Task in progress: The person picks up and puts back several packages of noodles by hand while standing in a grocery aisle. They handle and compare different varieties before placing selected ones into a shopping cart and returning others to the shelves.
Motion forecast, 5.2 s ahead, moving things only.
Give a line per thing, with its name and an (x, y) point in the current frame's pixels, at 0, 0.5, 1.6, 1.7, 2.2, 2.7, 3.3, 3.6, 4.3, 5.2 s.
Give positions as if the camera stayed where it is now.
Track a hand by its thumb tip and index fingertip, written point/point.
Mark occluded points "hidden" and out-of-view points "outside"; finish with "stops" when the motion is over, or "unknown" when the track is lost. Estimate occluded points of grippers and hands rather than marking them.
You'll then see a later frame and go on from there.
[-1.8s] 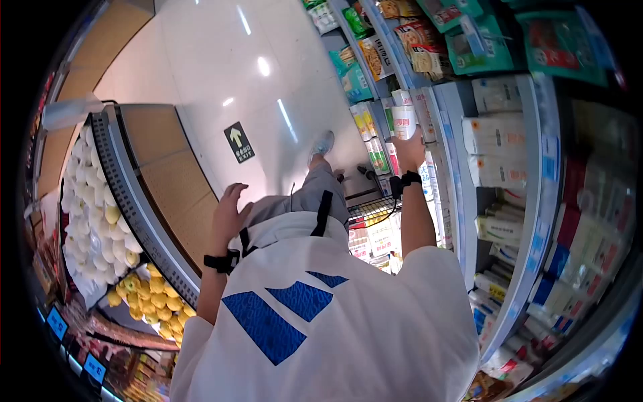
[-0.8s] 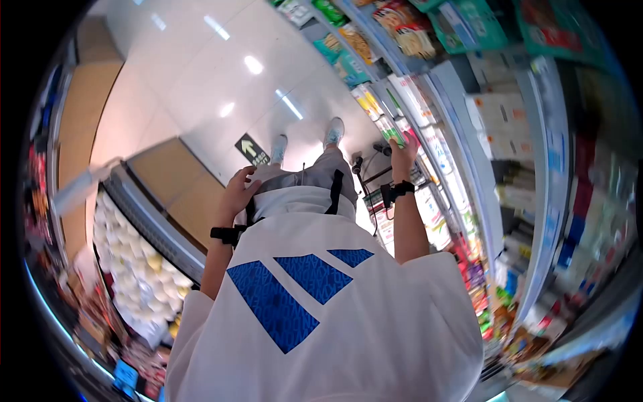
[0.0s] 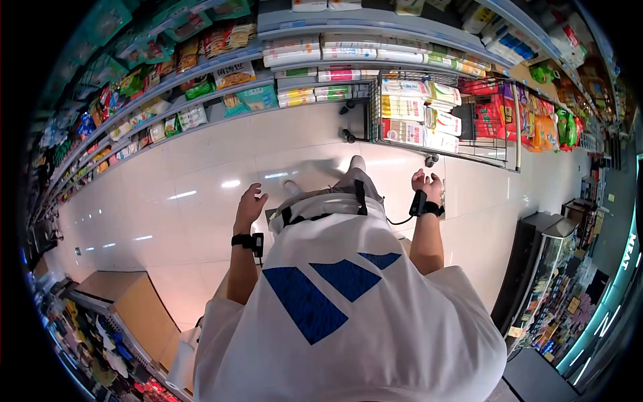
white and gold noodle pack with red swoosh: (444, 122) (444, 122) (446, 115) (448, 113) (463, 106) (450, 123) (380, 178) (412, 165) (470, 153) (461, 190)
white and gold noodle pack with red swoosh: hidden hidden hidden hidden (459, 93) (438, 85) (395, 146) (420, 141) (479, 134) (467, 164)
left hand: (267, 191)/(259, 181) (369, 156)/(363, 149) (407, 153)/(401, 151) (406, 153)/(399, 150) (415, 152)/(405, 146) (440, 142)/(426, 107) (344, 161)/(355, 136) (400, 140)/(395, 128) (452, 148)/(444, 130) (464, 181)/(445, 170)
right hand: (431, 171)/(426, 173) (445, 137)/(449, 134) (441, 126)/(436, 114) (442, 125)/(439, 114) (463, 105)/(467, 97) (478, 117)/(461, 103) (438, 151)/(409, 144) (426, 167)/(407, 153) (476, 155)/(454, 135) (471, 172)/(451, 155)

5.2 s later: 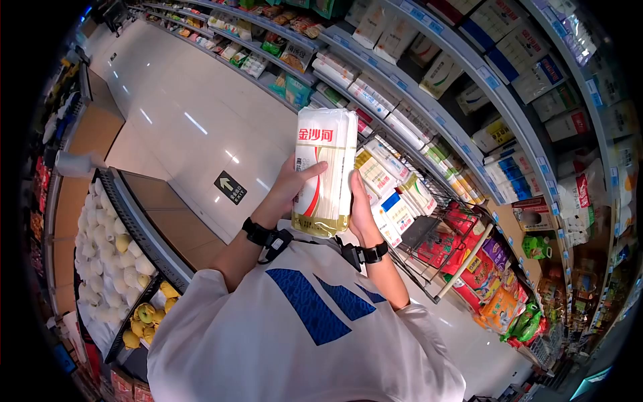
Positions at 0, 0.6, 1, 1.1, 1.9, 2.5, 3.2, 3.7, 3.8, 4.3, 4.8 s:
white and gold noodle pack with red swoosh: (320, 173) (290, 108) (270, 71) (268, 70) (317, 44) (337, 37) (379, 32) (424, 72) (416, 73) (407, 77) (418, 59)
white and gold noodle pack with red swoosh: (348, 166) (347, 118) (388, 72) (388, 64) (412, 84) hidden hidden hidden hidden hidden hidden
left hand: (326, 161)/(322, 150) (297, 109)/(294, 99) (264, 83)/(262, 73) (262, 82)/(260, 73) (313, 54)/(310, 49) (328, 44)/(327, 38) (366, 36)/(373, 30) (320, 44)/(320, 39) (315, 47)/(315, 42) (304, 55)/(304, 51) (266, 72)/(269, 67)
right hand: (346, 172)/(345, 160) (345, 114)/(350, 110) (381, 75)/(391, 73) (387, 73)/(397, 67) (425, 74)/(428, 75) (407, 62)/(413, 62) (376, 40)/(378, 32) (425, 76)/(430, 75) (428, 81)/(433, 81) (419, 74)/(426, 73) (386, 95)/(393, 93)

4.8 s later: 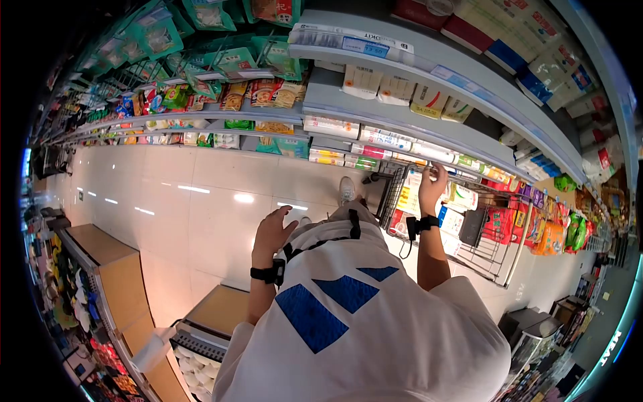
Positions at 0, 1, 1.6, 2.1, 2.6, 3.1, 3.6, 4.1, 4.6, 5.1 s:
white noodle pack with orange lettering: (446, 242) (446, 242) (446, 242) (446, 242) (448, 246) (461, 248) (502, 289) (477, 317) (434, 337) (388, 320)
white noodle pack with orange lettering: hidden hidden hidden hidden hidden (476, 238) (520, 302) (484, 345) (429, 379) (363, 381)
left hand: (296, 220)/(290, 206) (342, 286)/(345, 273) (417, 301)/(420, 289) (447, 235)/(443, 227) (441, 244)/(441, 231) (458, 249)/(457, 236) (495, 304)/(492, 288) (471, 331)/(462, 313) (425, 352)/(420, 333) (357, 346)/(356, 334)
right hand: (426, 167)/(432, 160) (394, 316)/(396, 312) (408, 343)/(406, 340) (418, 338)/(415, 337) (425, 336)/(421, 337) (454, 324)/(451, 324) (505, 299)/(506, 280) (481, 324)/(483, 307) (441, 343)/(444, 324) (405, 323)/(393, 312)

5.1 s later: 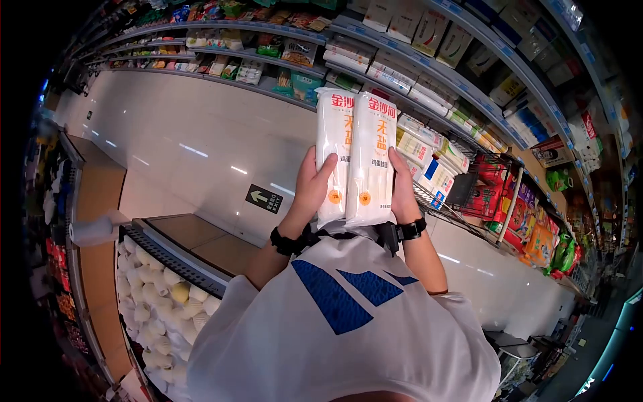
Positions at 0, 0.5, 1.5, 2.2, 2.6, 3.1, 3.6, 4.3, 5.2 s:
white noodle pack with orange lettering: (372, 159) (382, 103) (398, 44) (405, 28) stops
white noodle pack with orange lettering: (335, 156) (294, 117) (338, 21) (364, 14) (371, 22) (375, 33) (380, 16) stops
left hand: (333, 151)/(334, 145) (302, 123)/(286, 113) (330, 30)/(324, 21) (367, 10)/(368, 5) (374, 10)/(374, 11) (379, 23)/(379, 22) (385, 69)/(394, 68) (394, 127)/(402, 129) (369, 116)/(365, 113)
right hand: (392, 147)/(378, 142) (383, 92)/(386, 87) (415, 35)/(417, 34) (376, 5)/(381, 10) (388, 28)/(396, 29) (382, 76)/(390, 79) (370, 95)/(381, 100) (380, 125)/(381, 125) (427, 147)/(426, 148)

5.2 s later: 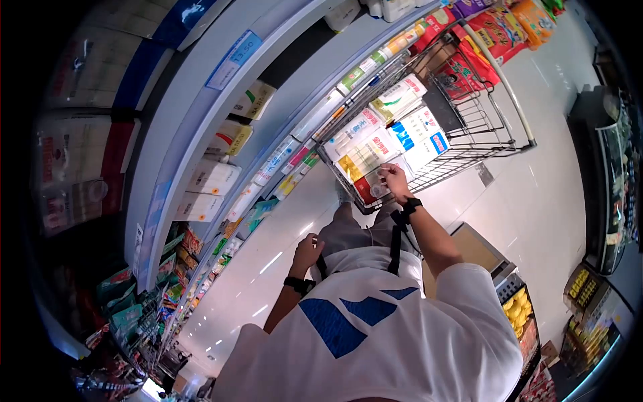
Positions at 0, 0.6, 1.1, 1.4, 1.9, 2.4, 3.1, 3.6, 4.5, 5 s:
white noodle pack with light blue lettering: (354, 134) (353, 132) (376, 160) (386, 259) (365, 331) (353, 341) (337, 359) (286, 349) (172, 256) (193, 224)
left hand: (323, 241)/(317, 235) (362, 272)/(355, 269) (364, 279)/(357, 275) (369, 281)/(356, 271) (361, 326)/(355, 312) (359, 337)/(346, 327) (340, 352)/(330, 341) (299, 342)/(284, 335) (180, 253)/(175, 247) (193, 223)/(185, 214)
right hand: (381, 168)/(379, 164) (358, 135)/(360, 142) (373, 165)/(381, 168) (396, 254)/(405, 249) (377, 313)/(374, 311) (360, 329)/(354, 319) (334, 348)/(328, 338) (294, 343)/(284, 334) (180, 247)/(172, 239) (178, 238)/(176, 227)

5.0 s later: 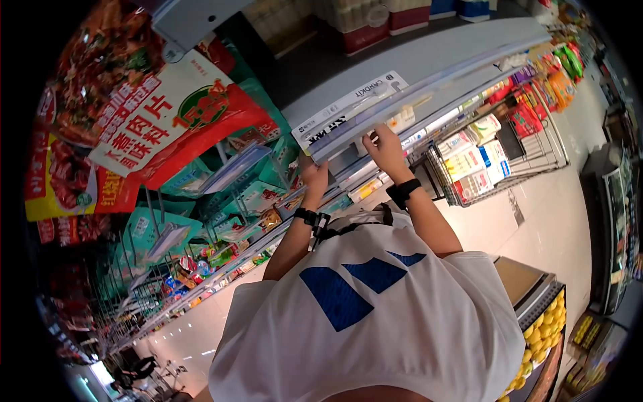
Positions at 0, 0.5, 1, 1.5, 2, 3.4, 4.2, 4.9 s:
white noodle pack with light blue lettering: (337, 154) (340, 150) (343, 137) stops
pair of white and gold noodle packs with green swoosh: (484, 129) (484, 129) (484, 129) (484, 129) (484, 129) (483, 129) (531, 173) (583, 214)
left hand: (324, 160)/(315, 148) (332, 150)/(324, 148) (321, 174)/(308, 172) (389, 224)/(384, 218) (429, 177)/(423, 175) (467, 241)/(448, 245) (489, 253)/(482, 248) (581, 225)/(575, 214)
right hand: (364, 135)/(367, 125) (444, 225)/(448, 221) (473, 245)/(475, 240) (492, 236)/(492, 232) (506, 209)/(509, 206) (475, 126)/(469, 134) (531, 180)/(525, 175) (585, 222)/(577, 209)

